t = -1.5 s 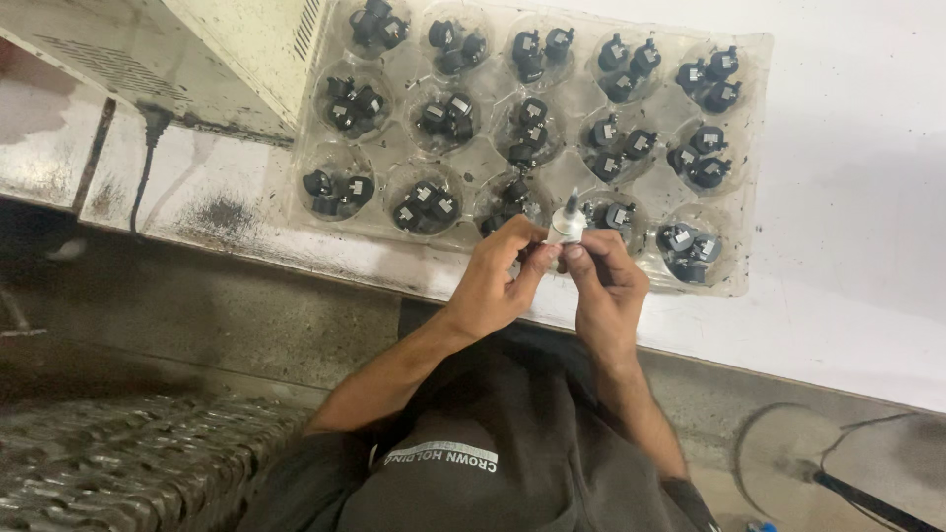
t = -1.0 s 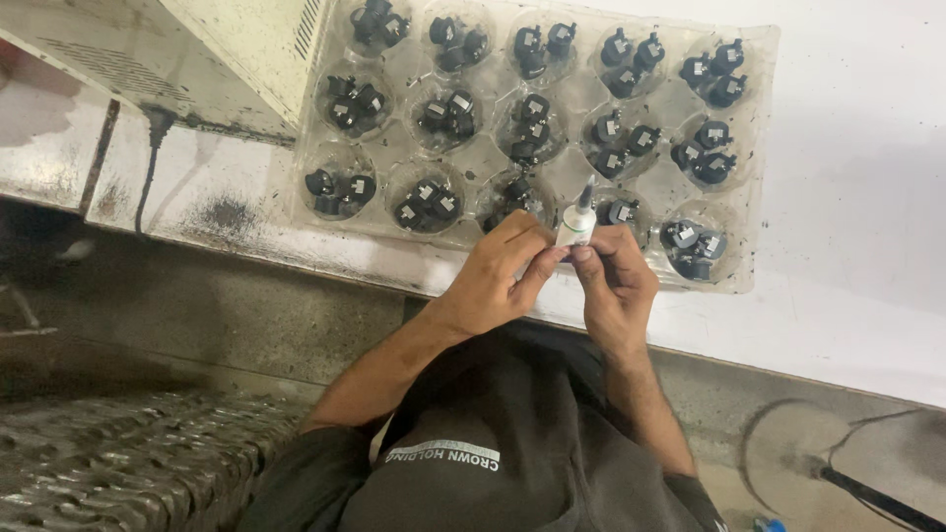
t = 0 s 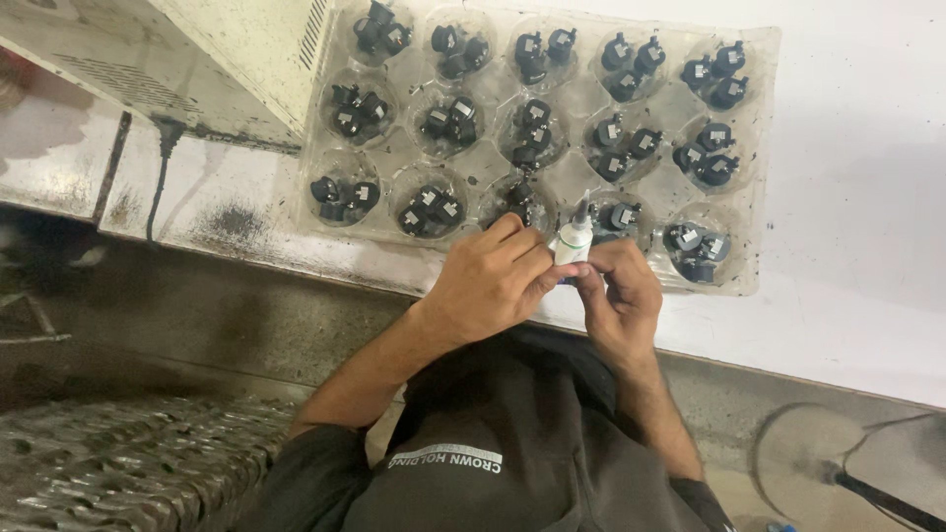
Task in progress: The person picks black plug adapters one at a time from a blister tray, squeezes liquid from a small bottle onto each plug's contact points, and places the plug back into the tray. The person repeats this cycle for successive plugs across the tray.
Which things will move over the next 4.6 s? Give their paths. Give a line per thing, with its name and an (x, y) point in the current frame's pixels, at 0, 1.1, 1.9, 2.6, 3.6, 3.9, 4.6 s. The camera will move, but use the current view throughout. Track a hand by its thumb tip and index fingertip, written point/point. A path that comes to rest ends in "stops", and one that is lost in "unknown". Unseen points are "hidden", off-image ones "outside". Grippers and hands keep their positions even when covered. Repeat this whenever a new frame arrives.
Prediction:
small white glue tube: (573, 244) (540, 222) (565, 228) (568, 236) (544, 192) (557, 199) (536, 204)
small translucent nozzle cap: (582, 208) (507, 162) (545, 202) (557, 228) (542, 158) (528, 146) (506, 185)
left hand: (565, 272)/(539, 269) (536, 224)/(537, 208) (565, 253)/(561, 223) (567, 266)/(561, 218) (557, 214)/(547, 179) (554, 207)/(556, 169) (538, 222)/(532, 182)
right hand: (578, 263)/(583, 262) (567, 274)/(548, 264) (584, 258)/(578, 230) (581, 248)/(580, 233) (567, 238)/(550, 227) (577, 233)/(573, 197) (548, 224)/(550, 201)

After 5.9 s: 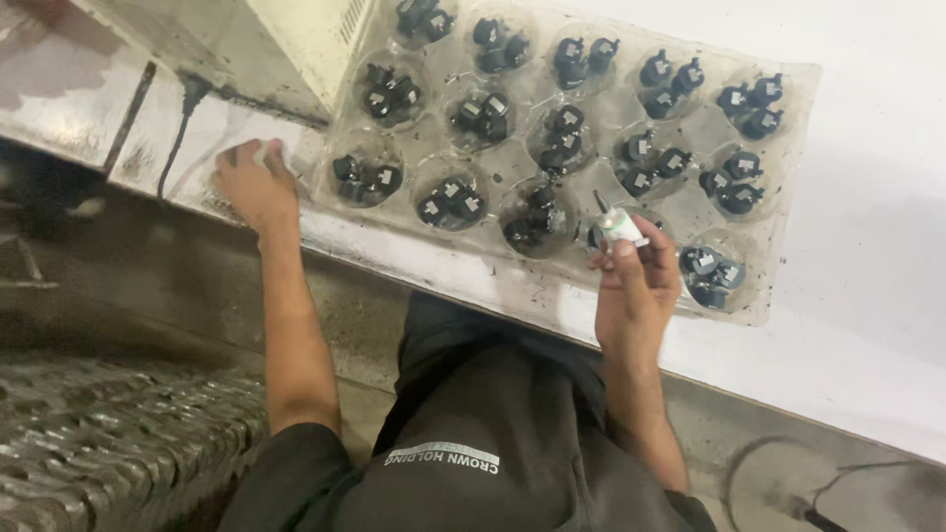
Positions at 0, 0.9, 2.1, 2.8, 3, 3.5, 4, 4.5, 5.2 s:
small white glue tube: (621, 228) (752, 293) (654, 294) (637, 298) (634, 301) (648, 304) (647, 303) (646, 311) (665, 303)
black plug adapter: (571, 74) (568, 70) (587, 210) (591, 221) (590, 221) (597, 252) (597, 253) (599, 256) (592, 148)
left hand: (272, 134)/(252, 129) (569, 84)/(563, 57) (564, 236)/(576, 191) (569, 247)/(584, 196) (569, 248)/(583, 199) (576, 263)/(575, 244) (577, 265)/(575, 248) (579, 255)/(579, 254) (580, 88)/(577, 86)
right hand: (625, 249)/(636, 222) (746, 312)/(772, 289) (639, 305)/(680, 302) (619, 306)/(655, 315) (617, 309)/(652, 319) (632, 313)/(667, 325) (630, 311)/(662, 324) (629, 318)/(659, 329) (652, 321)/(679, 316)

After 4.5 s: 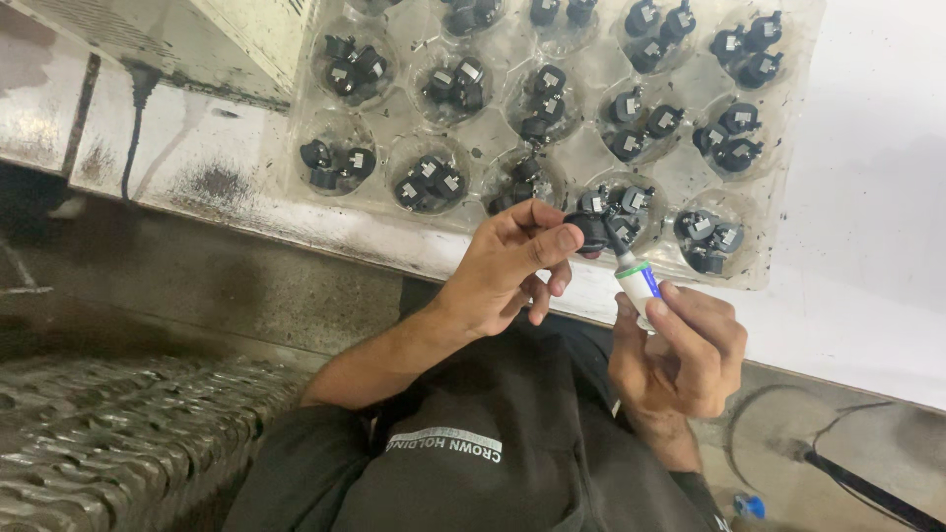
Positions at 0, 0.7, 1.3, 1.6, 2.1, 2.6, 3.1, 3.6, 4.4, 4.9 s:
small white glue tube: (640, 285) (660, 273) (674, 261) (679, 281) (668, 273) (637, 270) (636, 277) (653, 285) (636, 268) (622, 271)
black plug adapter: (587, 232) (575, 113) (567, 33) stops
black plug adapter: (548, 80) (556, 86) (562, 91) (643, 264) (604, 199) (589, 198) (585, 200) (582, 222) (584, 219) (575, 214)
left hand: (566, 232)/(567, 230) (561, 44)/(558, 42) (572, 95)/(554, 71) (639, 275)/(626, 254) (573, 225)/(587, 175) (567, 226)/(581, 171) (565, 226)/(577, 173) (565, 226)/(558, 215) (565, 228)/(562, 219) (552, 212)/(556, 226)
right hand: (623, 293)/(654, 304) (648, 292)/(675, 286) (664, 278)/(697, 262) (657, 291)/(702, 302) (641, 284)/(690, 287) (613, 279)/(657, 286) (613, 289)/(653, 296) (628, 287)/(670, 303) (616, 277)/(650, 287) (611, 285)/(635, 286)

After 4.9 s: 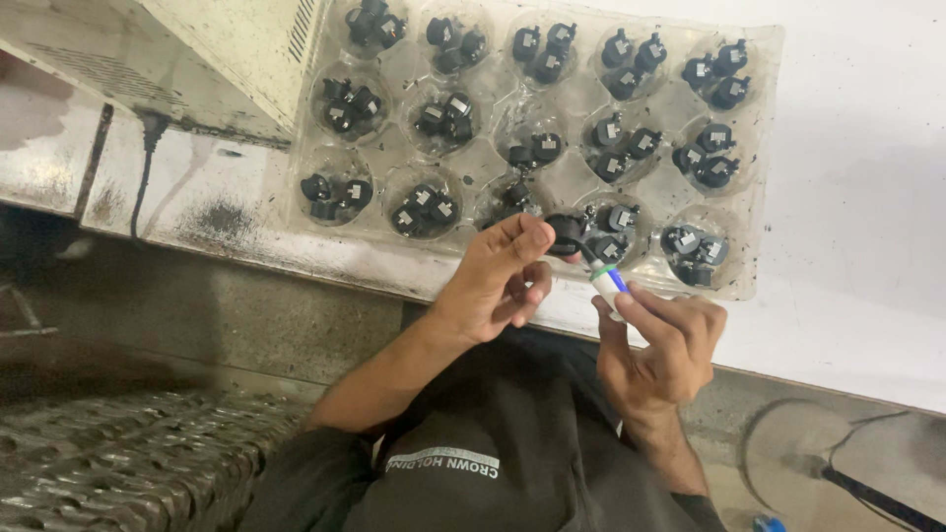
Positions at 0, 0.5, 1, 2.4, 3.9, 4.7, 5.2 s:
small white glue tube: (612, 287) (664, 280) (694, 271) (712, 257) (618, 266) (614, 272) (649, 293)
black plug adapter: (562, 233) (524, 104) (514, 103) hidden (517, 117) stops
black plug adapter: (545, 146) (545, 146) (545, 146) (565, 135) (558, 200) (555, 208) (564, 228)
left hand: (541, 233)/(547, 246) (532, 114)/(523, 95) (507, 120)/(506, 110) (566, 145)/(572, 105) (544, 223)/(551, 174) (548, 233)/(554, 181) (549, 240)/(552, 221)
right hand: (603, 301)/(624, 300) (649, 297)/(680, 295) (689, 288)/(718, 277) (708, 275)/(737, 254) (602, 274)/(641, 274) (600, 284)/(634, 286) (634, 295)/(672, 308)

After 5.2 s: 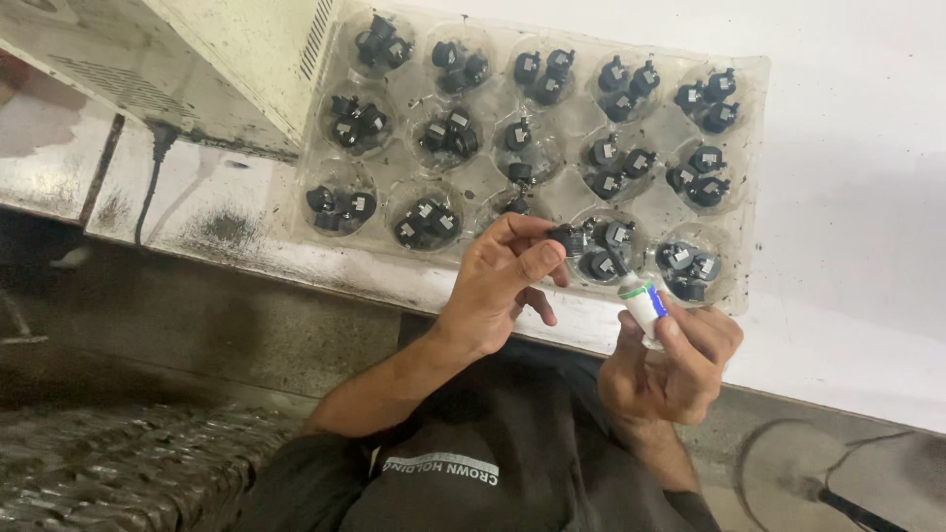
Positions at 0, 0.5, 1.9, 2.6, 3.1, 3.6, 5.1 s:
small white glue tube: (645, 306) (629, 293) (661, 298) (699, 302) (633, 299) (614, 341) (615, 337)
black plug adapter: (563, 241) (571, 248) (550, 158) stops
black plug adapter: (519, 173) (519, 173) hidden (507, 162) (596, 345) (547, 262) (557, 286)
left hand: (548, 254)/(551, 235) (555, 261)/(549, 251) (555, 168)/(547, 161) (517, 169)/(521, 151) (588, 356)/(611, 327) (528, 287)/(537, 241) (538, 289)/(545, 277)
right hand: (629, 308)/(666, 320) (614, 297)/(649, 307) (653, 307)/(680, 309) (701, 323)/(725, 311) (619, 314)/(647, 310) (606, 350)/(633, 355) (599, 344)/(626, 352)

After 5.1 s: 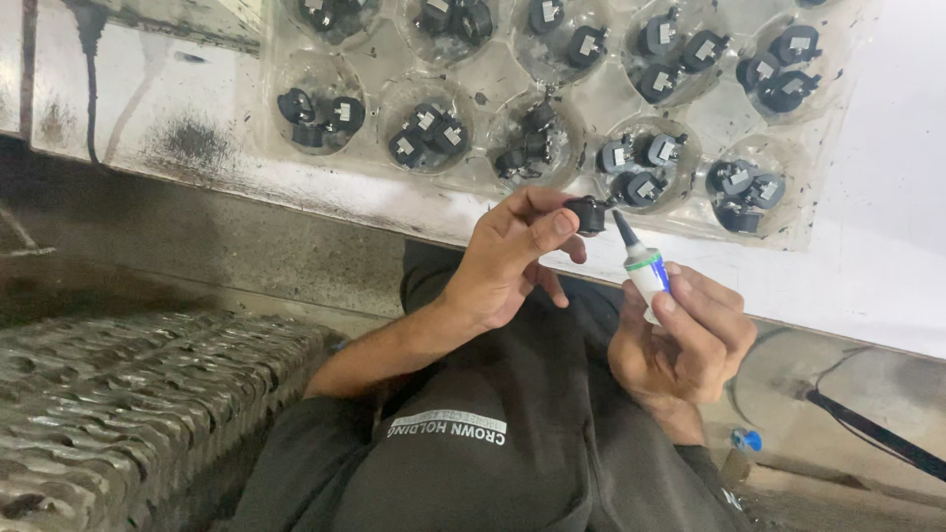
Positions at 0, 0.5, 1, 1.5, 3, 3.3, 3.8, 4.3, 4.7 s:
small white glue tube: (649, 278) (639, 264) (636, 264) (629, 272) (715, 251) (710, 258) (720, 289) (684, 254) (634, 263)
black plug adapter: (585, 216) (583, 216) (582, 218) (577, 219) (537, 57) stops
black plug adapter: (538, 117) (538, 117) (538, 117) (538, 117) hidden (560, 117) (622, 323) (582, 199) (576, 190)
left hand: (562, 219)/(570, 203) (560, 224)/(561, 214) (560, 225)/(561, 215) (553, 217)/(556, 222) (560, 134)/(549, 101) (565, 140)/(562, 104) (637, 341)/(658, 322) (565, 227)/(575, 173) (557, 218)/(568, 163)
right hand: (629, 283)/(662, 298) (626, 273)/(651, 284) (621, 271)/(647, 284) (615, 278)/(640, 292) (711, 261)/(740, 260) (701, 264)/(735, 258) (706, 302)/(755, 299) (673, 264)/(717, 262) (617, 270)/(664, 280)

